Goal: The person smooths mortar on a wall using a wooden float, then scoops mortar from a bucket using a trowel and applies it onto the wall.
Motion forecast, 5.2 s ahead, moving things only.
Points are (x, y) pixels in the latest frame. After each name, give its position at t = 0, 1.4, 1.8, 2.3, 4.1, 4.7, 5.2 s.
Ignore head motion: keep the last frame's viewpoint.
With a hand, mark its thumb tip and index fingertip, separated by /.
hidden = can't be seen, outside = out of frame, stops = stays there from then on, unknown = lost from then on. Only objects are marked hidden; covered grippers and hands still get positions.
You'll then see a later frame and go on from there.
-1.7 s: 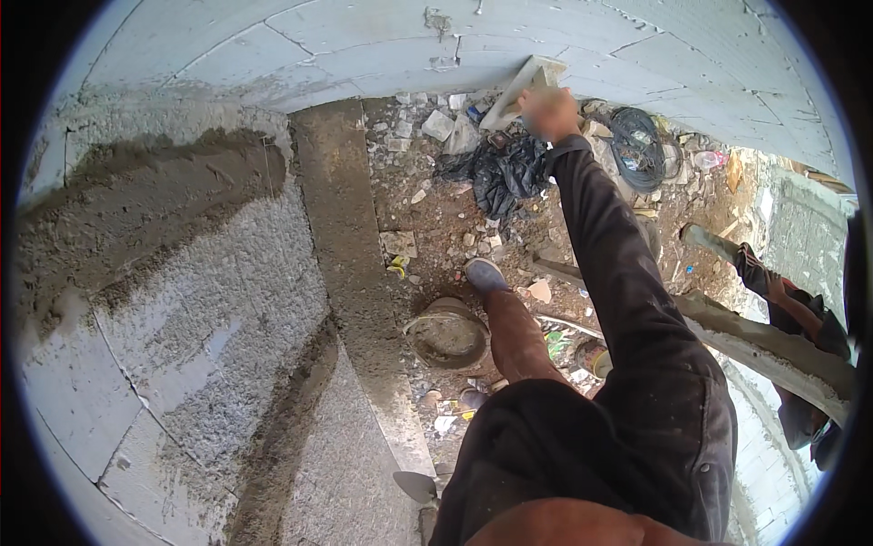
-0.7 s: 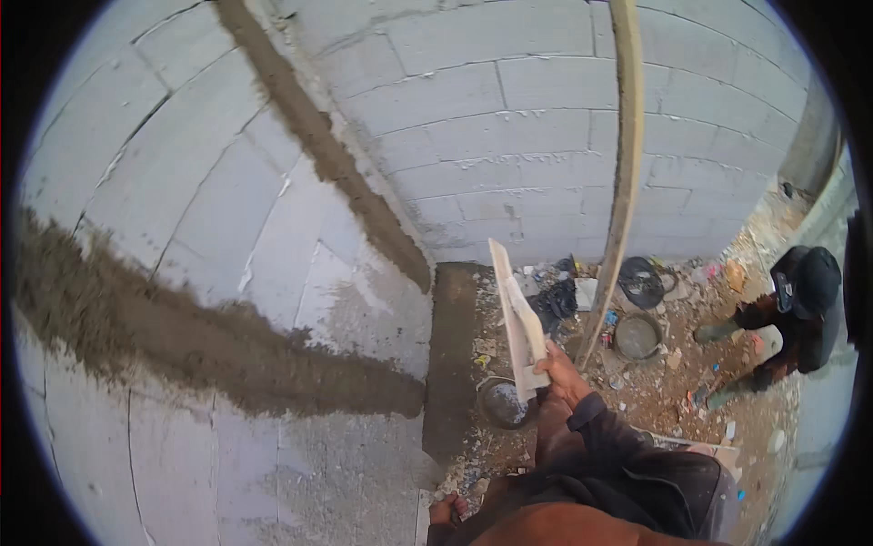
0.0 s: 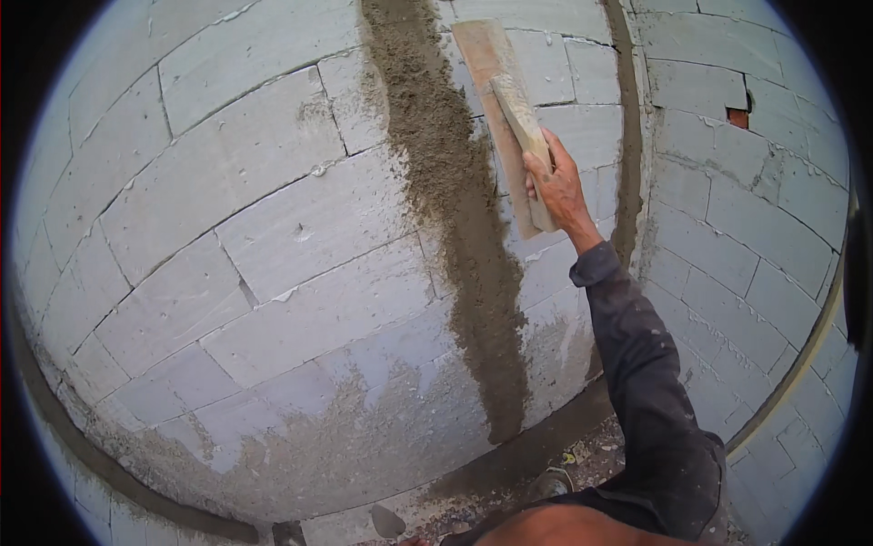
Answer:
wooden float: (505, 126) (449, 58) (447, 81) (437, 186) (482, 268) (496, 353) (503, 383)
metal trowel: (389, 521) hidden hidden (360, 537) (270, 398) (300, 409) (290, 401)
left hand: (422, 523)/(425, 527) (410, 520)/(413, 524) (404, 521)/(407, 525) (395, 531)/(398, 535) (316, 398)/(291, 398) (327, 408)/(307, 405) (321, 406)/(301, 403)
right hand: (527, 153)/(532, 130) (461, 80)/(474, 50) (461, 109)/(475, 75) (459, 218)/(473, 187) (472, 189)/(488, 181) (500, 340)/(509, 332) (505, 397)/(513, 388)

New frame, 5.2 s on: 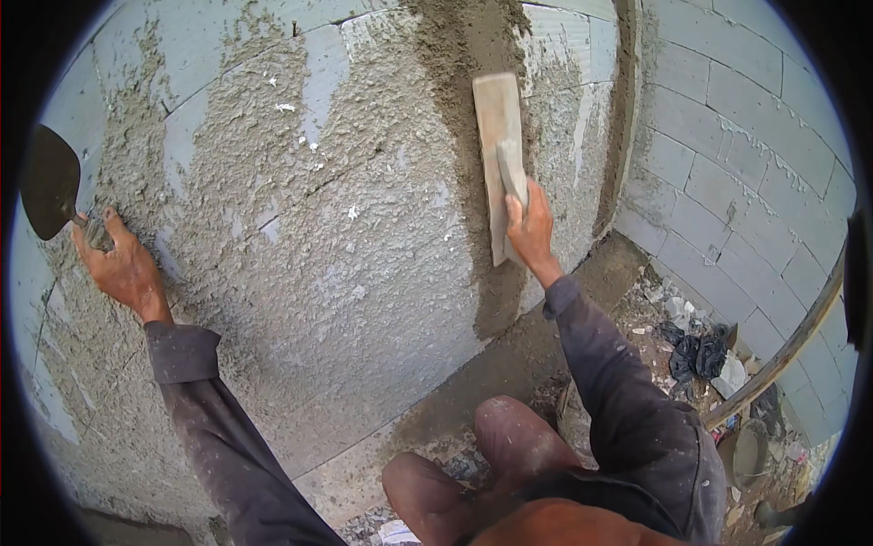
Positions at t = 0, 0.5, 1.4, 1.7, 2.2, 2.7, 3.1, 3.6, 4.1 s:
wooden float: (502, 167) (507, 143) (510, 211) (517, 271) (513, 154) (521, 286) (503, 125) (504, 131) (514, 288)
metal trowel: (50, 187) (79, 223) (77, 223) (76, 223) (73, 226) (83, 222) (55, 199) (48, 246) (89, 265)
left hand: (106, 207)/(81, 212) (104, 207)/(91, 219) (97, 215)/(83, 224) (102, 209)/(86, 218) (99, 209)/(87, 225) (109, 203)/(97, 214) (114, 209)/(89, 213) (100, 252)/(75, 251) (104, 253)/(84, 241)
right hand: (512, 197)/(524, 176) (502, 66)/(519, 64) (518, 243)/(529, 234) (521, 291)/(532, 283) (512, 100)/(529, 94) (520, 302)/(533, 297) (504, 157)/(525, 148) (504, 110)/(526, 104) (515, 302)/(528, 296)

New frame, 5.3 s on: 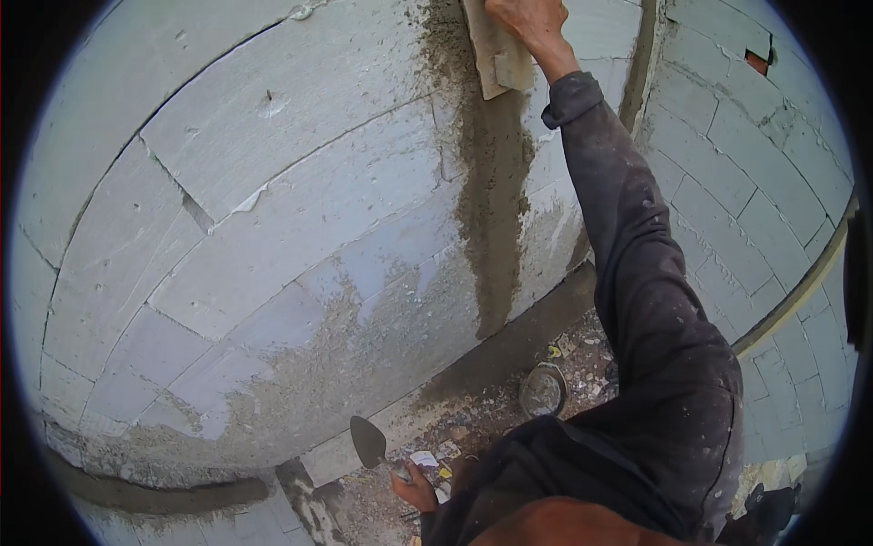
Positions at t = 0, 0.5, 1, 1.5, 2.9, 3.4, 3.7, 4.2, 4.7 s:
wooden float: (494, 44) (498, 338) (452, 435) (471, 428) outside outside outside outside outside
metal trowel: (368, 442) (390, 432) (455, 420) (499, 413) (534, 389) (520, 385) (497, 403) (446, 450) (424, 494)
mortar bucket with handle: (543, 392) (543, 392) (543, 392) (543, 392) (541, 399) (498, 429) (460, 441) (399, 468) (376, 491)
left hand: (410, 465)/(404, 464) (424, 462)/(425, 463) (465, 463)/(461, 453) (483, 457)/(480, 450) outside outside outside outside outside
right hand: outside (491, 350)/(504, 343) (461, 439)/(455, 441) (488, 433)/(486, 437) (544, 409)/(547, 405) (508, 413)/(513, 417) (482, 420)/(480, 428) (424, 468)/(426, 458) (404, 493)/(399, 499)

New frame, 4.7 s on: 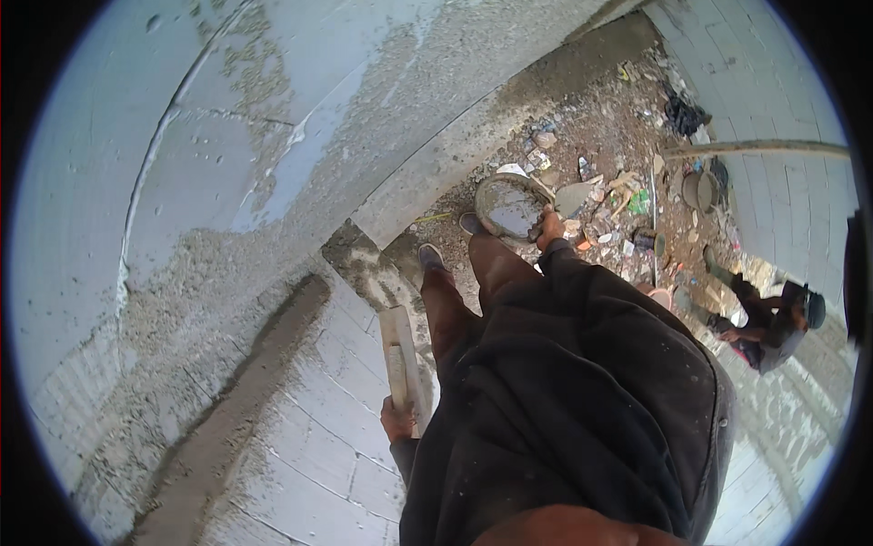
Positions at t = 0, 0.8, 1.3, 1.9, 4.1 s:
wooden float: (400, 366) (349, 339) (356, 308) (462, 230) (533, 280)
metal trowel: (572, 199) (560, 291) (552, 236) (527, 220) (520, 181)
mortar bucket with handle: (514, 207) (514, 277) (511, 210) (516, 174) (516, 174)
left hand: (410, 402)/(397, 395) (352, 374)/(340, 366) (365, 335)/(355, 325) (468, 261)/(465, 237) (356, 114)/(352, 104)
right hand: (545, 204)/(538, 214) (539, 279)/(532, 282) (537, 225)/(532, 226) (509, 230)/(505, 232) (538, 186)/(544, 185)

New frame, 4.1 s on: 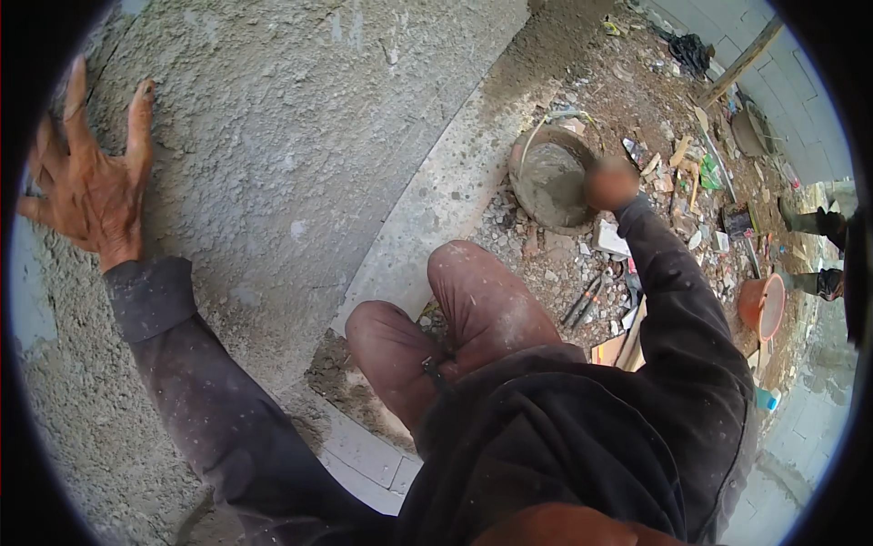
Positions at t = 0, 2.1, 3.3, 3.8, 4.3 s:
metal trowel: (566, 188) (557, 192) (522, 171) (576, 152) (546, 169)
right hand: (596, 185)/(602, 181) (577, 198)/(583, 198) (485, 177)/(499, 180) (589, 171)/(591, 166) (563, 197)/(557, 203)

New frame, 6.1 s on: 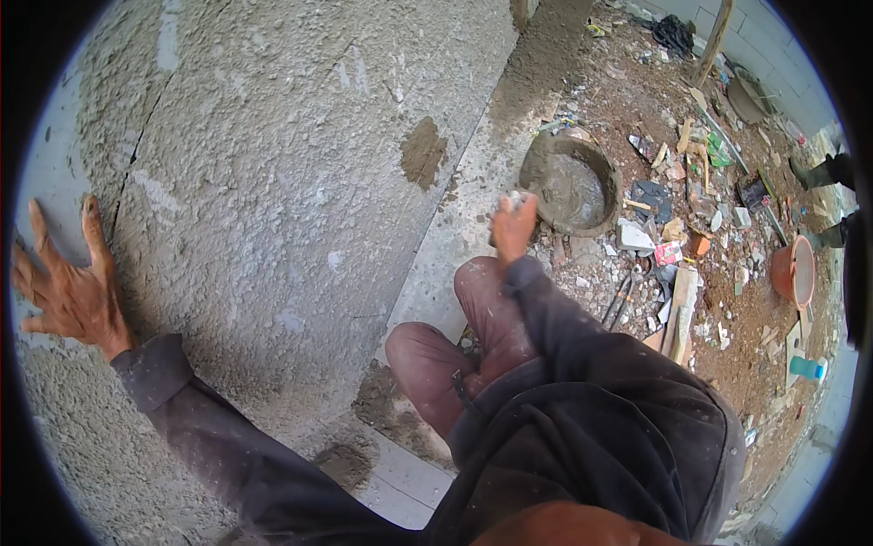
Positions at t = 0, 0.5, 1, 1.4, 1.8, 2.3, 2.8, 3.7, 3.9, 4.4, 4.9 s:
metal trowel: (536, 164) (576, 139) (557, 175) (478, 143) (568, 142) (556, 178) (458, 115) (574, 145) (571, 127) (521, 112) (566, 195)
right hand: (507, 194)/(516, 192) (584, 169)/(591, 167) (573, 208)/(569, 214) (476, 178)/(485, 173) (583, 178)/(589, 171) (581, 211)/(579, 221) (436, 161)/(444, 156) (580, 191)/(574, 196) (529, 171)/(543, 163) (544, 166)/(547, 156) (593, 219)/(594, 231)

